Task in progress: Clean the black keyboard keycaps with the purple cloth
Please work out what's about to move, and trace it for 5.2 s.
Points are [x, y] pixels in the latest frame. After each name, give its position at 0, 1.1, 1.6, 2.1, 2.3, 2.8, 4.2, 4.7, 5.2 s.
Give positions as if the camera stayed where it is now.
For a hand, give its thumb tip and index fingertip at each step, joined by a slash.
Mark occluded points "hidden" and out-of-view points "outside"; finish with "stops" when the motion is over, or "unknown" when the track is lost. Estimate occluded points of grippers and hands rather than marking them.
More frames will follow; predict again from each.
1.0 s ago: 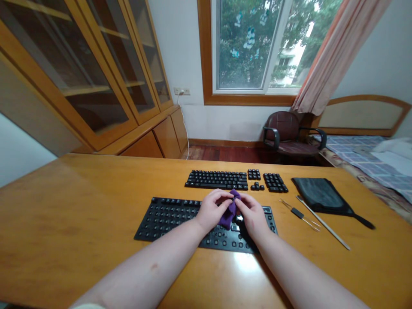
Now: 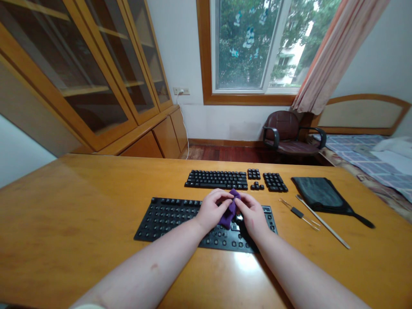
purple cloth: [229, 213] [231, 212] [230, 213] [232, 212] [232, 207] [232, 209] [248, 244] [243, 244] [242, 244]
black keycap: hidden hidden [230, 200] hidden hidden hidden [224, 191] [222, 201] [220, 204]
left hand: [230, 200]/[233, 200] [231, 203]/[234, 197] [230, 202]/[231, 195] [232, 204]/[233, 197] [230, 203]/[231, 194] [230, 202]/[232, 194] [222, 194]/[224, 190] [225, 205]/[229, 200] [223, 206]/[229, 203]
right hand: [235, 199]/[232, 195] [237, 198]/[234, 196] [235, 200]/[232, 195] [238, 198]/[234, 193] [240, 198]/[234, 192] [237, 197]/[236, 193] [241, 226]/[238, 230] [237, 227]/[233, 229] [237, 227]/[232, 228]

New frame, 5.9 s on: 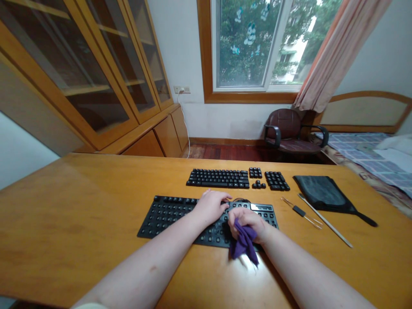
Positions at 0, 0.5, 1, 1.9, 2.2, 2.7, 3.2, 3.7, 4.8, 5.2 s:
purple cloth: [244, 241] [247, 247] [268, 255] [256, 226] [254, 225] stops
left hand: [228, 205]/[233, 199] [235, 213]/[237, 202] [234, 213]/[234, 200] [239, 167]/[239, 167] [247, 166]/[247, 166] [237, 171]/[237, 170] [238, 170]/[237, 170] [239, 169]/[239, 170] [237, 164]/[240, 162] [238, 165]/[241, 161]
right hand: [239, 225]/[234, 227] [241, 234]/[234, 236] [258, 243]/[254, 254] [247, 206]/[247, 209] [244, 205]/[244, 208] stops

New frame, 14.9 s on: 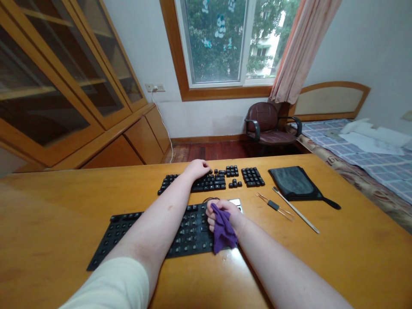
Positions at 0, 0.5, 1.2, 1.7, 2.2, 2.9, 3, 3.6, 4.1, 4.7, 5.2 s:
purple cloth: [223, 229] [223, 229] [223, 229] [223, 229] [222, 229] [223, 228] [223, 228] [223, 228] [223, 229] [228, 208] [231, 201]
black keycap: hidden hidden hidden hidden hidden hidden hidden hidden [216, 159] [215, 204] hidden
left hand: [210, 169]/[209, 170] [214, 171]/[213, 170] [214, 168]/[215, 170] [217, 167]/[217, 172] [221, 158]/[221, 159] [228, 162]/[228, 162] [226, 167]/[228, 165] [222, 164]/[223, 163] [216, 162]/[219, 160] [214, 207]/[220, 200] [218, 209]/[224, 207]
right hand: [215, 207]/[214, 211] [215, 207]/[214, 210] [215, 207]/[214, 210] [215, 208]/[213, 211] [215, 207]/[213, 211] [215, 207]/[213, 210] [215, 207]/[213, 210] [215, 206]/[213, 209] [215, 207]/[213, 210] [238, 191]/[231, 188] [237, 195]/[238, 187]

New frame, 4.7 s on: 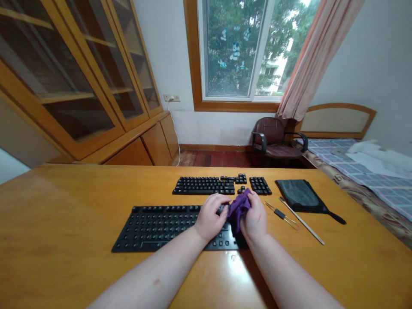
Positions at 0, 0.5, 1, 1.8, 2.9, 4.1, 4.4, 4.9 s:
left hand: [227, 206]/[232, 201] [230, 208]/[236, 207] [235, 210]/[239, 208] [230, 206]/[232, 199] [231, 209]/[234, 201] [231, 206]/[233, 201] stops
right hand: [248, 193]/[242, 191] [247, 198]/[247, 191] [245, 200]/[238, 200] [233, 208]/[230, 203] [237, 205]/[233, 204] [235, 204]/[231, 201] [234, 205]/[231, 202] [233, 207]/[231, 202]

